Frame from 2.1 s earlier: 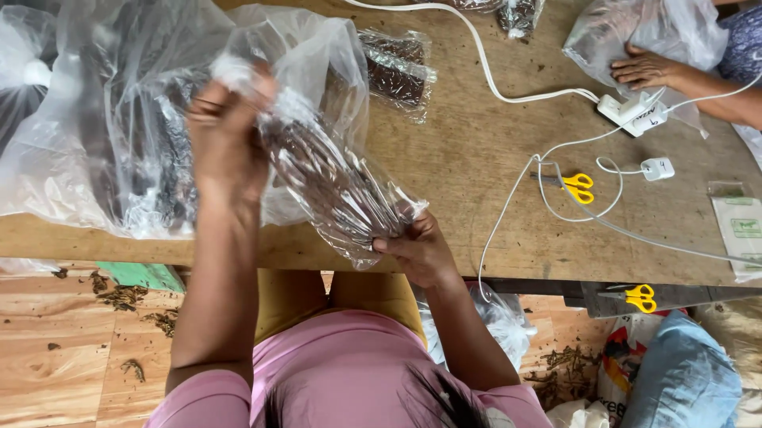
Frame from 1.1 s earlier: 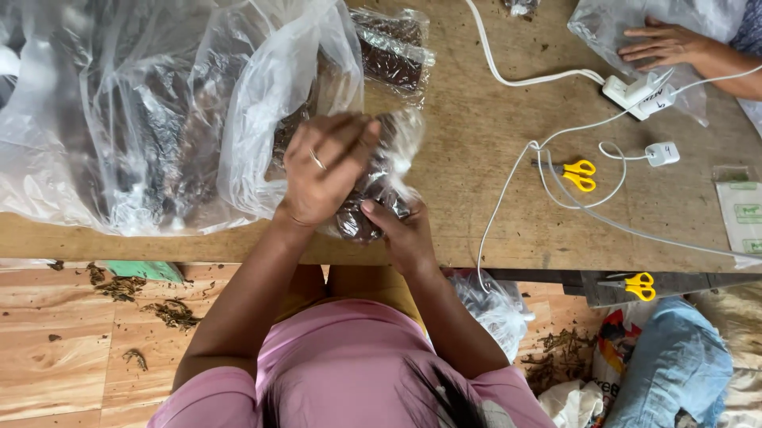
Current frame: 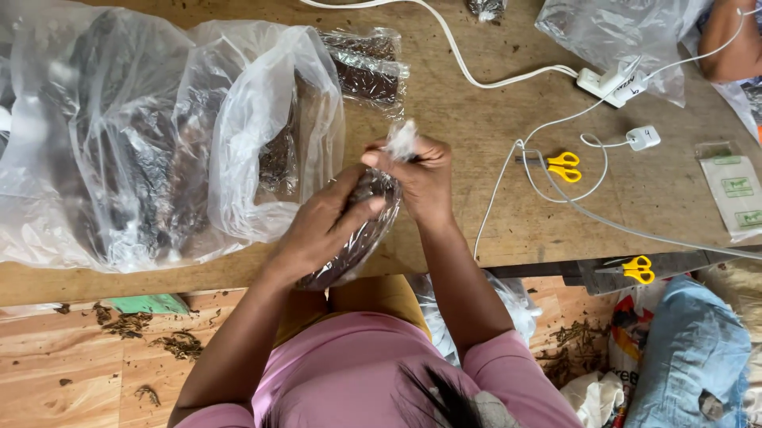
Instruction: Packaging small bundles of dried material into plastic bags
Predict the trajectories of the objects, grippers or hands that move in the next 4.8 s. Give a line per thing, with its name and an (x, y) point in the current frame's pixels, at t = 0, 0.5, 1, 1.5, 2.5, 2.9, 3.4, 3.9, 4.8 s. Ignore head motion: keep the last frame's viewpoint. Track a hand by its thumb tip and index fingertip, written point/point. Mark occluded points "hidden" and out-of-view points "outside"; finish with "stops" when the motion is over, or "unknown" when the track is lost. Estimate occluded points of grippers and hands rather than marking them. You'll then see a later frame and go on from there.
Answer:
small plastic packet of dried brown leaves: (360, 220) (371, 225) (362, 242) (343, 272) (459, 189) (343, 231) (366, 225) (374, 198) (355, 208)
left hand: (380, 204)/(377, 177) (378, 197)/(378, 176) (393, 202)/(381, 202) (388, 224)/(394, 242) (432, 200)/(447, 188) (361, 180)/(374, 168) (353, 174)/(358, 155) (352, 177)/(349, 159) (387, 192)/(372, 164)
right hand: (368, 148)/(378, 136) (381, 150)/(399, 147) (423, 126)/(425, 108) (367, 186)/(365, 172) (410, 250)/(413, 261) (388, 172)/(379, 186) (357, 197)/(367, 177) (366, 179)/(366, 173) (385, 169)/(380, 167)

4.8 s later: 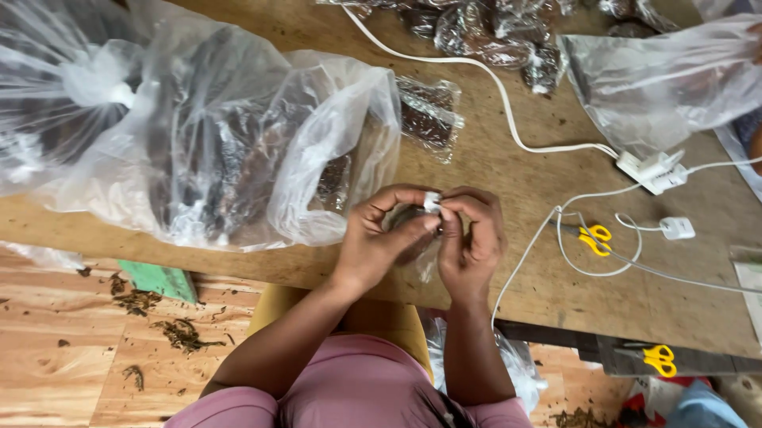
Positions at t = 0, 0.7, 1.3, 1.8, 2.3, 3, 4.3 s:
small plastic packet of dried brown leaves: (417, 232) (411, 270) (407, 246) (403, 252) (416, 94) (404, 90) (445, 120)
large open translucent plastic bag of packets: (232, 143) (232, 143) (232, 143) (232, 143) (251, 136) (227, 140) (234, 132)
left hand: (443, 224)/(435, 197) (432, 230)/(427, 210) (381, 194)/(383, 189) (316, 175)/(319, 176) (298, 217)/(288, 163) (299, 198)/(286, 149) (358, 163)/(362, 148)
right hand: (448, 204)/(445, 201) (456, 195)/(456, 190) (417, 249)/(409, 217) (426, 242)/(406, 225) (319, 180)/(310, 175) (404, 129)/(410, 107) (444, 192)/(428, 197)

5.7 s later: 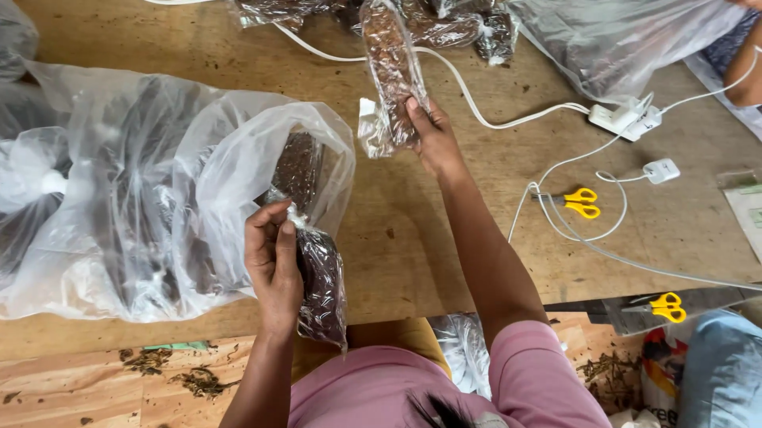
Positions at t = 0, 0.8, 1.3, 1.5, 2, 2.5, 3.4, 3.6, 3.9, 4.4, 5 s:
small plastic packet of dried brown leaves: (319, 283) (352, 252) (350, 275) (343, 280) (345, 306) (334, 304) (338, 276) (373, 270) (357, 265) (333, 288) (326, 251)
left hand: (283, 224)/(283, 203) (345, 220)/(325, 208) (341, 251)/(327, 248) (332, 253)/(321, 254) (341, 253)/(335, 260) (331, 247)/(335, 237) (270, 233)/(271, 236) (78, 256)/(95, 225) (322, 251)/(322, 241) (233, 251)/(224, 233) (250, 238)/(249, 219)
right hand: (410, 100)/(403, 100) (343, 244)/(346, 212) (354, 257)/(341, 243) (350, 265)/(337, 251) (347, 255)/(340, 245) (365, 244)/(354, 238) (361, 290)/(358, 283) (383, 283)/(371, 265) (370, 276)/(361, 260) (374, 300)/(363, 284) (412, 276)/(394, 225)

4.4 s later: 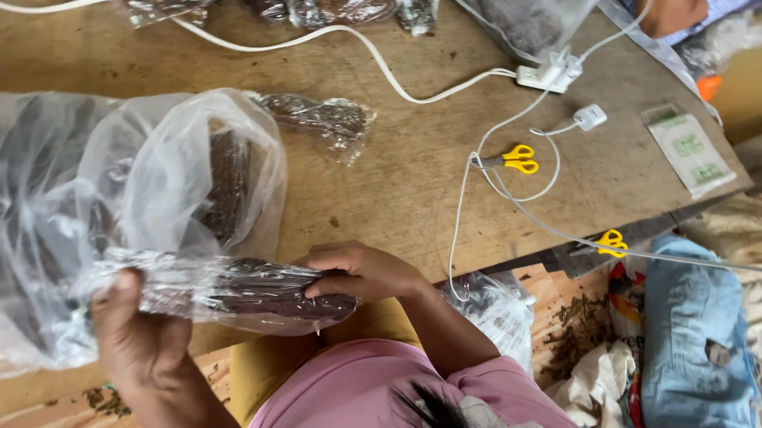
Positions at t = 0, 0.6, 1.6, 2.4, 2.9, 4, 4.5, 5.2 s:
small plastic packet of dried brown leaves: (262, 291) (242, 255) (278, 234) (256, 273) (270, 273) (293, 338) (311, 306) (263, 361)
left hand: (138, 274)/(128, 256) (145, 257)/(148, 237) (242, 240)/(194, 229) (158, 245)/(164, 220) (120, 282)/(160, 276) (331, 272)/(339, 309) (343, 290)/(339, 323) (276, 307)/(308, 297)
right hand: (307, 295)/(294, 281) (341, 264)/(319, 215) (358, 216)/(359, 205) (341, 293)/(326, 283) (399, 234)/(377, 241) (326, 282)/(307, 277) (313, 288)/(300, 289) (244, 326)/(249, 314)

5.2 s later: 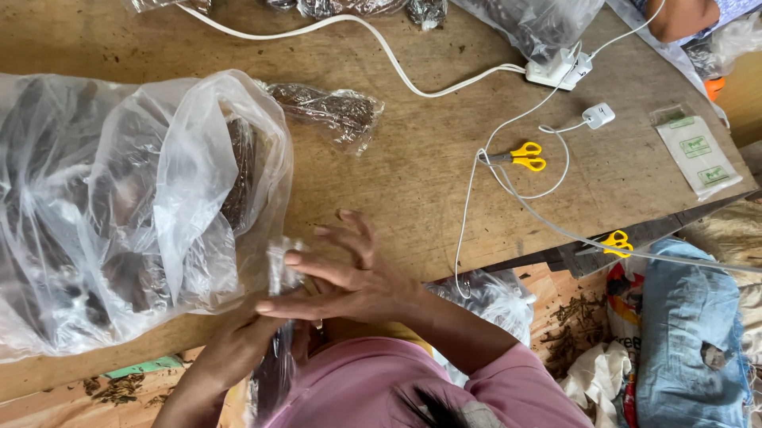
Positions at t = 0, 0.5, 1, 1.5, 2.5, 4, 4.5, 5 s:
small plastic packet of dried brown leaves: (276, 351) (266, 397) (267, 402) (347, 303) (288, 289) (317, 259) (323, 174) (261, 299)
left hand: (290, 297)/(319, 289) (315, 350)/(324, 374) (305, 358)/(327, 351) (349, 288)/(362, 277) (303, 258)/(307, 246) (313, 221)/(300, 229) (408, 210)/(408, 201) (317, 206)/(310, 211)
right hand: (256, 316)/(266, 303) (324, 327)/(323, 330) (355, 344)/(353, 339) (425, 304)/(416, 327) (322, 238)/(310, 237) (312, 174)/(309, 167) (400, 246)/(401, 269) (414, 159)/(400, 174)

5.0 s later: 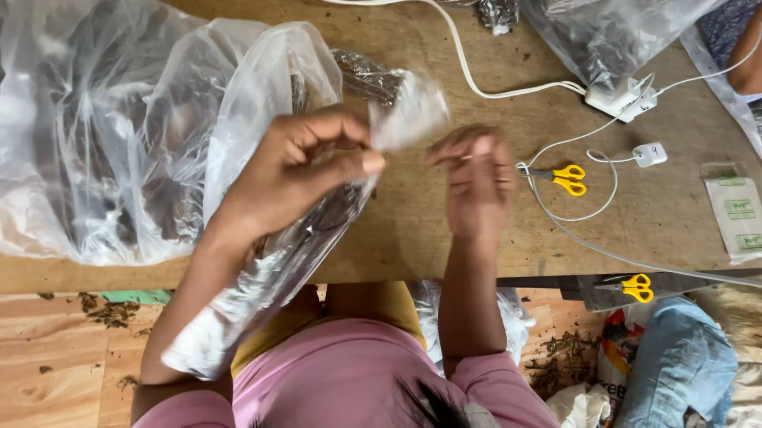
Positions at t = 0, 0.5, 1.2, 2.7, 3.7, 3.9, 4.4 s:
small plastic packet of dried brown leaves: (304, 244) (397, 202) (345, 212) (405, 225) (391, 218) (402, 222) (387, 170)
left hand: (379, 167)/(371, 169) (405, 180)/(407, 174) (374, 189)/(383, 179) (397, 193)/(410, 186) (392, 193)/(386, 184) (398, 200)/(403, 210) (387, 190)/(389, 184)
right hand: (481, 144)/(461, 157) (417, 144)/(418, 125) (415, 188)/(412, 189) (417, 184)/(402, 188) (404, 187)/(403, 180) (406, 178)/(403, 176) (399, 191)/(403, 179)

